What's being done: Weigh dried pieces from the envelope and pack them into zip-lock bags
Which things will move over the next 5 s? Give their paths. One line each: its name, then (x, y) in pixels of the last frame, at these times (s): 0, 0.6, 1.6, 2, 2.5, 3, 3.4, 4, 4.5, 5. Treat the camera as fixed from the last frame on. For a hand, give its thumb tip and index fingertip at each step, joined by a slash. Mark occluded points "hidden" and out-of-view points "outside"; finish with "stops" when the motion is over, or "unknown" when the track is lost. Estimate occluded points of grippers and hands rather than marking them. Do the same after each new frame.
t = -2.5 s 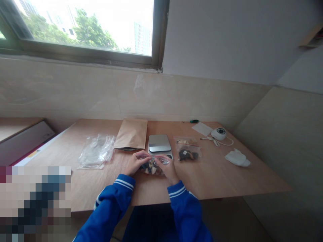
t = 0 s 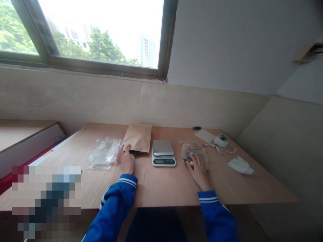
handful of dried pieces: hidden hidden hidden hidden (144, 155) (166, 148) (161, 145) stops
left hand: (129, 155)/(130, 145) (130, 149)/(131, 147) (135, 152)/(136, 150) (134, 151)/(135, 149) stops
right hand: (188, 162)/(190, 155) (137, 166)/(133, 158) (140, 156)/(138, 154) (141, 157)/(136, 153) (148, 163)/(143, 158) (168, 150)/(169, 146) (162, 150)/(159, 145) (167, 147)/(165, 144) (170, 145)/(167, 143) (139, 158)/(138, 152)

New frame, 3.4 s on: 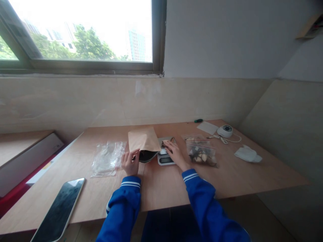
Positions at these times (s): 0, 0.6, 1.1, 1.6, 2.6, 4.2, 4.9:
right hand: (166, 148)/(163, 143) (172, 145)/(169, 141) (175, 142)/(171, 141) (145, 159)/(142, 153) (159, 167)/(156, 164) (142, 154)/(140, 154) (169, 155)/(167, 150)

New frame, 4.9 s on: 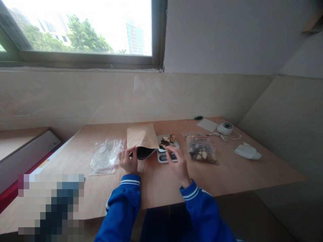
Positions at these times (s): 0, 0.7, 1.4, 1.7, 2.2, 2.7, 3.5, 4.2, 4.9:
left hand: (135, 149)/(135, 148) (135, 149)/(134, 149) (136, 149)/(134, 149) (136, 149)/(135, 149) (136, 150)/(135, 150) (137, 151)/(137, 151) (130, 150)/(129, 151) (131, 148)/(130, 149) (120, 156)/(115, 154)
right hand: (169, 154)/(167, 148) (184, 143)/(180, 139) (183, 145)/(178, 142) (183, 145)/(177, 142) (147, 163)/(138, 157) unknown

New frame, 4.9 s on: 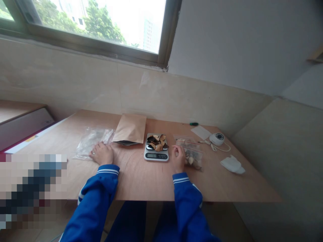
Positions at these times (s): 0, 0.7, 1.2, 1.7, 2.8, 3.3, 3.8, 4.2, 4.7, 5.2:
clear zip-lock bag with red seal: (96, 143) (123, 134) (124, 137) (134, 144) (127, 146) (128, 146) (128, 146) stops
flat tan dried piece: hidden hidden hidden hidden (154, 146) (167, 166) (166, 165) (166, 165) (152, 148) hidden
left hand: (107, 145)/(103, 143) (121, 144)/(120, 141) (129, 149)/(124, 141) (131, 153)/(128, 142) (119, 146)/(120, 149) (120, 147)/(120, 149) (119, 146)/(119, 149) (119, 147)/(119, 150) (121, 146)/(120, 150) (122, 146)/(121, 150)
right hand: (175, 148)/(172, 147) (149, 153)/(147, 147) (134, 145)/(130, 146) (129, 146)/(135, 152) (154, 145)/(154, 146) (171, 167)/(171, 169) (171, 168)/(169, 168) (170, 169)/(169, 167) (155, 149)/(154, 152) (168, 156)/(165, 153)

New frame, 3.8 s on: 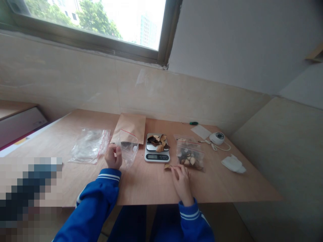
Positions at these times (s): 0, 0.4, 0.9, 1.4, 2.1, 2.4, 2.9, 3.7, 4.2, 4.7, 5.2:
clear zip-lock bag with red seal: (128, 148) (128, 148) (128, 150) (129, 150) (128, 150) (129, 152) (132, 153) (133, 154) (133, 154) (133, 154) (131, 154)
handful of dried pieces: (157, 142) (157, 142) (157, 142) (157, 142) (157, 142) (157, 142) (157, 144) (150, 141) (154, 141) (148, 139) (130, 147)
flat tan dried piece: (168, 167) (167, 167) (153, 149) hidden hidden hidden hidden hidden hidden hidden hidden
left hand: (118, 148)/(118, 151) (118, 148)/(119, 151) (121, 147)/(120, 152) (121, 148)/(121, 152) (121, 147)/(121, 151) (125, 148)/(124, 152) (127, 148)/(127, 151) (126, 149)/(128, 151) (126, 149)/(128, 151) (127, 149)/(129, 151) (125, 151)/(127, 152)
right hand: (173, 169)/(171, 169) (172, 170)/(170, 168) (157, 151)/(156, 153) (170, 157)/(166, 154) (169, 154)/(168, 148) (159, 149)/(160, 142) (160, 150)/(161, 146) (145, 143)/(143, 135) (151, 142)/(148, 137) (146, 138)/(144, 133) (131, 139)/(127, 139)

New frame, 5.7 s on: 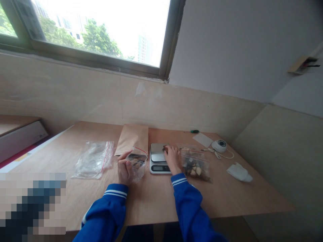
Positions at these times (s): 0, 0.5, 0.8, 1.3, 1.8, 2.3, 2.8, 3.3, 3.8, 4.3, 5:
clear zip-lock bag with red seal: (137, 165) (136, 165) (138, 164) (149, 165) (152, 175) (154, 175) (159, 178) (159, 179) (158, 180) (157, 177) (149, 177)
handful of dried pieces: (137, 163) (135, 162) (137, 161) (148, 166) (149, 176) (151, 177) (157, 179) (158, 180) (157, 181) (156, 177) (148, 178)
left hand: (128, 163)/(130, 163) (127, 162)/(129, 161) (128, 163)/(130, 162) (136, 157)/(139, 157) (137, 162)/(137, 162) (144, 162)/(145, 162) (148, 165)/(147, 166) (146, 165)/(144, 166) (147, 166)/(146, 166) (144, 165)/(144, 164) (142, 169)/(142, 167)
right hand: (166, 151)/(164, 148) (148, 154)/(148, 148) (145, 163)/(144, 163) (162, 165)/(161, 167) (170, 174)/(167, 174) (170, 169)/(167, 168) (176, 169)/(171, 167) (177, 169)/(173, 169) (173, 170)/(171, 169) (174, 168)/(172, 166) (147, 164)/(144, 167)

